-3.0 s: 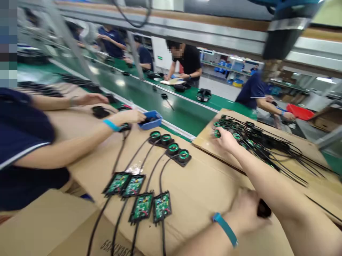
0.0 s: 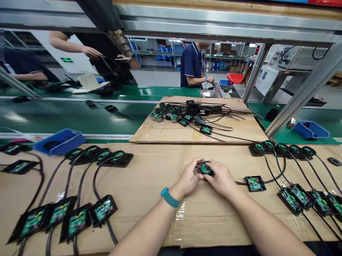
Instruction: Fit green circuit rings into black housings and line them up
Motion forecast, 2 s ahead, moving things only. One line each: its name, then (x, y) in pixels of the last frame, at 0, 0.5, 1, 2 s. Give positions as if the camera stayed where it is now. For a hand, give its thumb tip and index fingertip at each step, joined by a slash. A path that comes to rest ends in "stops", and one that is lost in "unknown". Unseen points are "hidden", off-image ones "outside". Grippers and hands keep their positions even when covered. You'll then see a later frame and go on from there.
black round housing with square flange: (204, 169) (200, 164) (195, 169) hidden
green circuit ring with cable and board: (206, 168) (201, 163) (195, 168) hidden
left hand: (203, 177)/(204, 160) (188, 163)/(193, 157) (196, 167)/(195, 160) (160, 180)/(153, 171)
right hand: (204, 175)/(202, 164) (202, 172)/(204, 164) (206, 175)/(207, 171) (213, 172)/(212, 169)

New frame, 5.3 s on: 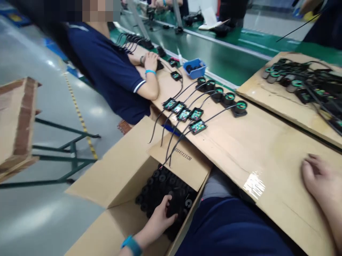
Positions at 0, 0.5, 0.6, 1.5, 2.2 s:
black round housing with square flange: (173, 204) (293, 171) (313, 171) (302, 163) outside
left hand: (176, 213)/(173, 200) (278, 187)/(289, 171) (298, 184)/(310, 170) (305, 167)/(296, 157) outside

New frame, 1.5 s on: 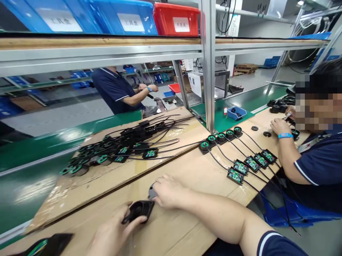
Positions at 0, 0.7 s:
black round housing with square flange: (139, 211) (148, 200)
left hand: (141, 213)/(133, 213) (141, 198)/(147, 200)
right hand: (153, 201)/(157, 190) (152, 201)/(157, 202)

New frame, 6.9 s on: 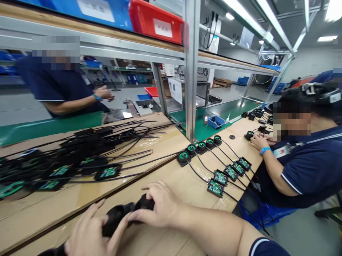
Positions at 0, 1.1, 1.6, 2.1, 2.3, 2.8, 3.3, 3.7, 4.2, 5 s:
black round housing with square flange: (115, 219) hidden hidden (109, 211) (93, 226) (114, 224) (107, 225) (105, 227) (91, 231) (91, 238)
green circuit ring with cable and board: hidden hidden hidden hidden hidden hidden outside (7, 160) (133, 206) (127, 215)
small black plastic part: (145, 204) (155, 188) (194, 139) (215, 117) (211, 117) hidden hidden hidden hidden hidden
right hand: (122, 228)/(149, 201) (144, 193)/(153, 187) (195, 143)/(196, 138) (213, 117)/(215, 117) (212, 118)/(213, 120) (66, 180)/(68, 171) (2, 197)/outside outside/(28, 147) (127, 214)/(133, 201) (126, 223)/(124, 209)

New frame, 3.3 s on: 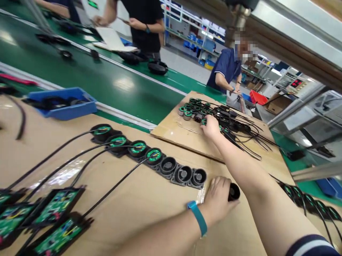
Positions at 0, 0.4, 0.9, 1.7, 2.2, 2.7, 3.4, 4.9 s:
black round housing with square flange: (233, 192) (234, 193) (229, 189) (231, 193) (238, 203) (242, 210) (240, 205) (237, 198)
green circuit ring with cable and board: (205, 122) (281, 140) (246, 197) (242, 198) (261, 214) (249, 211) (242, 203) (237, 195)
left hand: (238, 204)/(233, 189) (237, 203)/(234, 185) (232, 194)/(225, 175) (230, 198)/(226, 179) (234, 206)/(238, 192) (229, 208)/(239, 196) (235, 209)/(234, 192) (245, 216)/(232, 183)
right hand: (204, 126)/(206, 119) (276, 143)/(281, 135) (241, 197)/(243, 190) (235, 201)/(237, 189) (250, 216)/(257, 201) (241, 214)/(245, 201) (243, 218)/(247, 194) (234, 205)/(231, 192)

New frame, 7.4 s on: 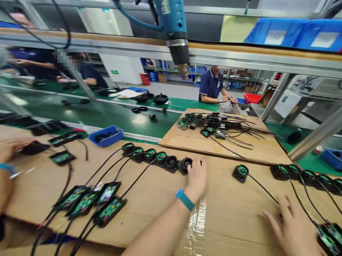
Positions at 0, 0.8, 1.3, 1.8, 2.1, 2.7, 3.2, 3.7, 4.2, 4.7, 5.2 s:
black round housing with square flange: (240, 174) (259, 173) (261, 173) (263, 174) stops
green circuit ring with cable and board: (242, 170) (260, 169) (263, 170) (265, 171) stops
black round housing with square flange: (186, 166) (228, 181) (228, 179) (229, 178) (226, 177) (221, 175) (221, 175) (222, 181) (223, 181) (222, 180) (226, 180)
green circuit ring with cable and board: hidden hidden (182, 123) (195, 120) (258, 123) (234, 179) (235, 180) (229, 178) stops
left hand: (202, 170)/(203, 159) (237, 193)/(231, 172) unknown

